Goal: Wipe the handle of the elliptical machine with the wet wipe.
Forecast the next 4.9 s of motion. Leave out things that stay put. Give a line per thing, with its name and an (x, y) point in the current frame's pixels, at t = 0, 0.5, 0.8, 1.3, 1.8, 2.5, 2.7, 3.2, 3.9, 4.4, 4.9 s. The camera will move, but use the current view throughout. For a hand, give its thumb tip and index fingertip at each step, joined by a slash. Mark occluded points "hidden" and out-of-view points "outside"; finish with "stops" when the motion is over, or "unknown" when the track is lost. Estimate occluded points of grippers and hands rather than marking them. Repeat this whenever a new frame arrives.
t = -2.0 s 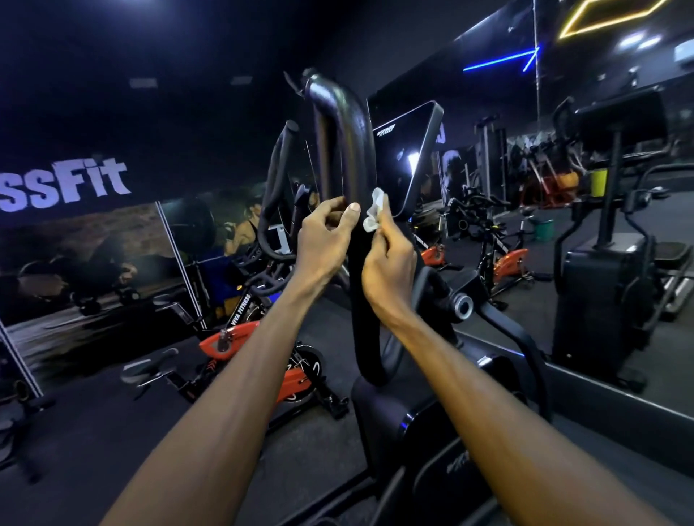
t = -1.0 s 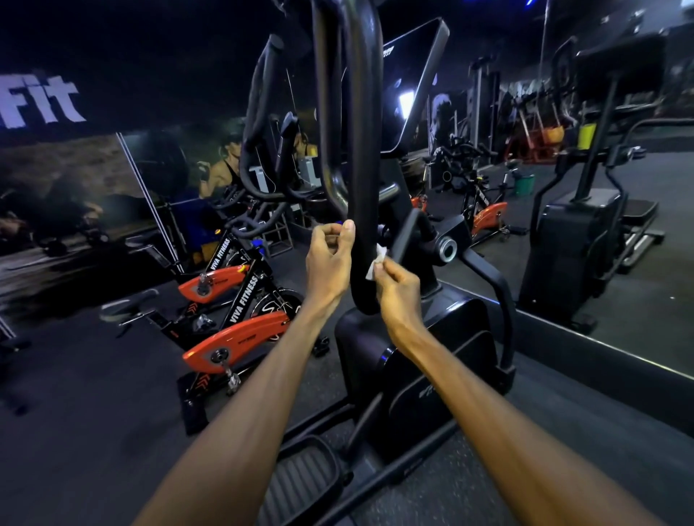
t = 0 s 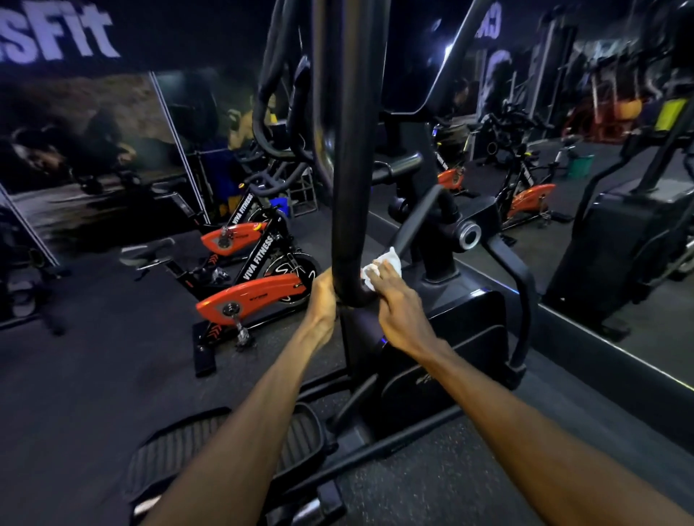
white wet wipe: (383, 267) (399, 244) (396, 243) (404, 234) (417, 215) (444, 188) (447, 187) (452, 198) (431, 195) (413, 220) (383, 271)
left hand: (347, 269)/(362, 273) (344, 285)/(362, 285) (390, 299)/(397, 298) (391, 266)/(404, 275) (398, 244)/(418, 252) (425, 221)/(425, 218) (427, 212)/(422, 207) (423, 210)/(419, 202) (414, 221)/(413, 217) (395, 259)/(394, 248) (395, 303)/(398, 291)
right hand: (388, 299)/(366, 273) (401, 272)/(378, 257) (400, 267)/(378, 255) (406, 250)/(385, 244) (414, 234)/(396, 229) (439, 203)/(427, 194) (443, 198)/(431, 191) (453, 198)/(445, 196) (436, 205)/(417, 203) (425, 244)/(405, 228) (379, 297)/(378, 279)

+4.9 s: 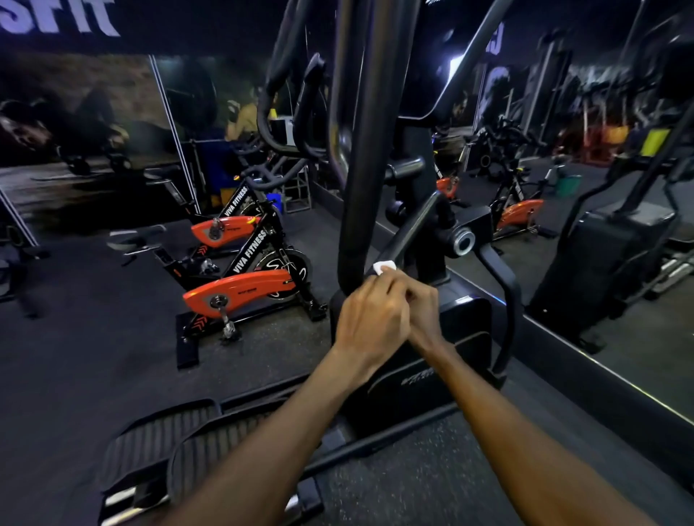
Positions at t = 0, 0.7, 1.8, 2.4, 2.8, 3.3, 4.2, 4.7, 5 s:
white wet wipe: (385, 268) (356, 302) (347, 232) (346, 252) (354, 268) (350, 297) (375, 280) (394, 257) (394, 257)
left hand: (396, 298)/(400, 287) (332, 269)/(340, 258) (338, 246)/(341, 230) (348, 274)/(342, 230) (357, 286)/(356, 248) (351, 304)/(360, 268) (367, 296)/(377, 259) (375, 273)/(401, 255) (378, 257)/(404, 239)
right hand: (379, 292)/(379, 275) (366, 274)/(353, 281) (356, 261)/(351, 253) (360, 270)/(367, 263) (372, 272)/(373, 261) (366, 251)/(355, 264) (374, 274)/(372, 279) (382, 300)/(374, 291) (342, 287)/(334, 281)

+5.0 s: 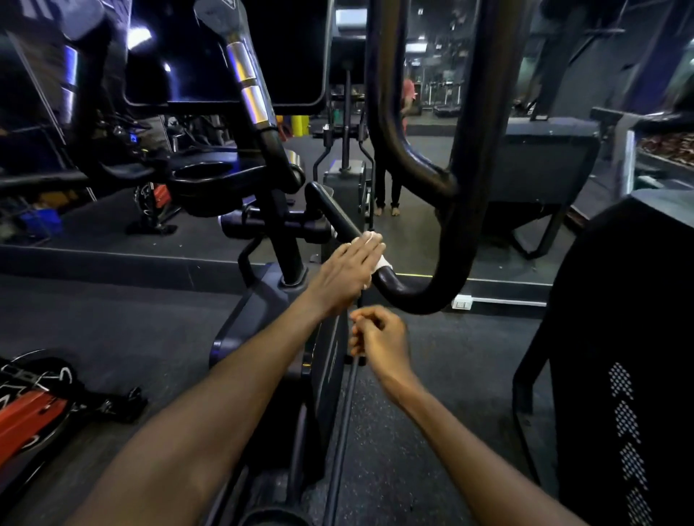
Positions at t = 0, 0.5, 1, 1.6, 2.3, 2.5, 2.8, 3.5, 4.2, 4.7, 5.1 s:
white wet wipe: (377, 258) (359, 235) (343, 225) (322, 197) (342, 214) (357, 210) (379, 207) (413, 188) (447, 221) (389, 182) (397, 136)
left hand: (359, 267)/(375, 236) (352, 255)/(353, 221) (348, 242)/(348, 217) (329, 199)/(335, 198) (336, 219)/(351, 209) (355, 211)/(370, 208) (388, 213)/(391, 212) (412, 183)/(420, 191) (418, 239)/(426, 219) (397, 174)/(415, 171) (371, 133)/(409, 128)
right hand: (361, 319)/(350, 319) (362, 261)/(364, 253) (355, 254)/(358, 249) (351, 247)/(356, 240) (357, 241)/(356, 246) (373, 233)/(368, 232) (388, 238)/(394, 209) (517, 198)/(511, 180) (506, 192)/(499, 174) (496, 181)/(494, 159) (494, 160)/(491, 144)

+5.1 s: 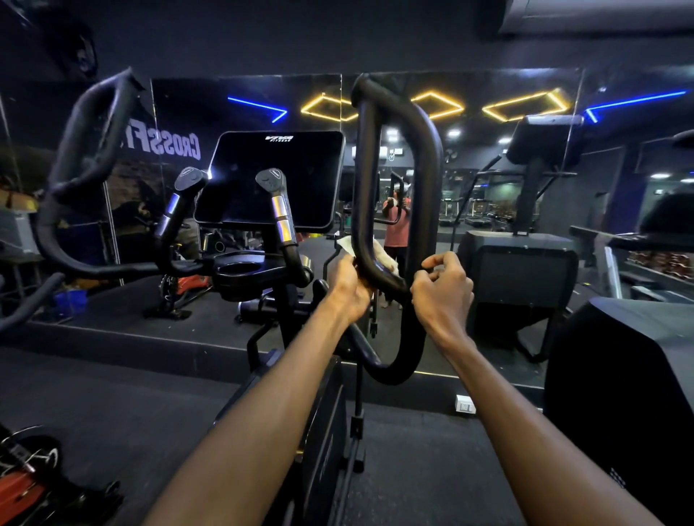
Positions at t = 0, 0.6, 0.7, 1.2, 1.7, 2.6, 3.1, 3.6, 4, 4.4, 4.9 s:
white wet wipe: (371, 255) (372, 216) (374, 220) (377, 151) (354, 93) (393, 156) (367, 241) (377, 269) (390, 295) (334, 384) outside
left hand: (355, 252)/(377, 251) (350, 210)/(373, 216) (351, 208)/(375, 213) (349, 138)/(374, 148) (373, 100)/(368, 98) (350, 174)/(353, 161) (331, 230)/(341, 226) (343, 256)/(351, 251) (353, 289)/(361, 285) (323, 360)/(323, 382) outside
right hand: (424, 273)/(421, 264) (415, 231)/(407, 231) (421, 218)/(415, 214) (418, 199)/(429, 161) (416, 196)/(427, 162) (397, 153)/(399, 146) (377, 250)/(377, 243) (394, 272)/(388, 262) (408, 305)/(395, 299) (347, 380)/(332, 375) outside

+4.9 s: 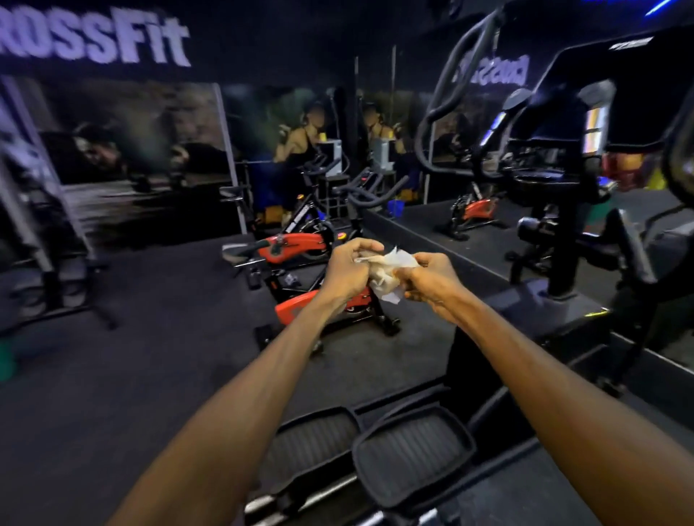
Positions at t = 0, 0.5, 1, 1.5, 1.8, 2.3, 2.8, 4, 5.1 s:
white wet wipe: (388, 272) (187, 320) (124, 308) (131, 260) (157, 234) (236, 203) (312, 173) (434, 111) (458, 88)
left hand: (370, 275)/(381, 253) (151, 304)/(163, 304) (97, 278)/(113, 289) (122, 249)/(126, 238) (150, 220)/(155, 219) (239, 185)/(235, 190) (317, 155)/(318, 163) (429, 103)/(431, 100) (443, 81)/(447, 81)
right hand: (395, 277)/(397, 269) (207, 305)/(194, 310) (131, 279)/(135, 289) (141, 242)/(140, 240) (156, 229)/(166, 222) (239, 194)/(237, 193) (306, 165)/(312, 166) (432, 114)/(436, 112) (457, 105)/(457, 90)

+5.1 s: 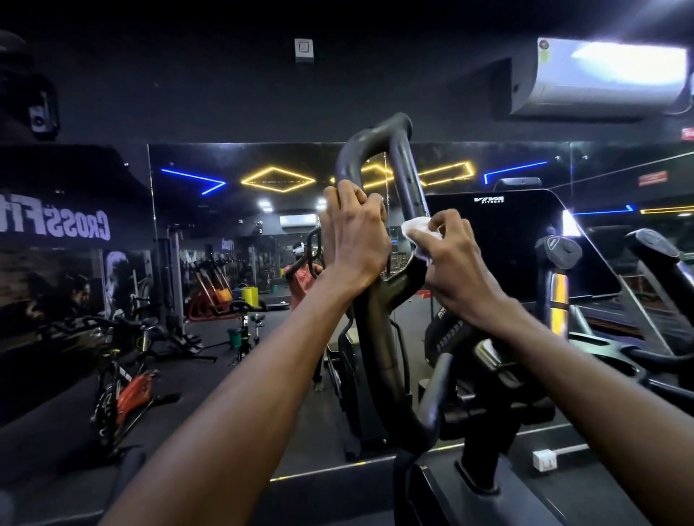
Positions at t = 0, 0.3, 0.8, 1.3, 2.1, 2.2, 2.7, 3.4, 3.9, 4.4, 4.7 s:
white wet wipe: (420, 232) (412, 207) (412, 201) (409, 190) (403, 131) (396, 140) (393, 120) (393, 112) (398, 130) (354, 131) (340, 153)
left hand: (366, 215)/(374, 217) (368, 209)/(376, 207) (364, 197)/(372, 190) (362, 176)/(370, 160) (358, 162)/(364, 140) (357, 161)/(364, 141) (355, 158)/(361, 135) (361, 158)/(353, 138) (358, 159)/(352, 139) (344, 169)/(334, 166) (333, 184)/(330, 180)
right hand: (430, 267)/(416, 237) (426, 243)/(412, 205) (404, 239)/(403, 212) (404, 218)/(398, 191) (408, 158)/(398, 144) (400, 166)/(389, 138) (398, 147)/(384, 120) (408, 137)/(394, 127) (402, 138)/(398, 140) (363, 144)/(345, 137) (353, 161)/(333, 152)

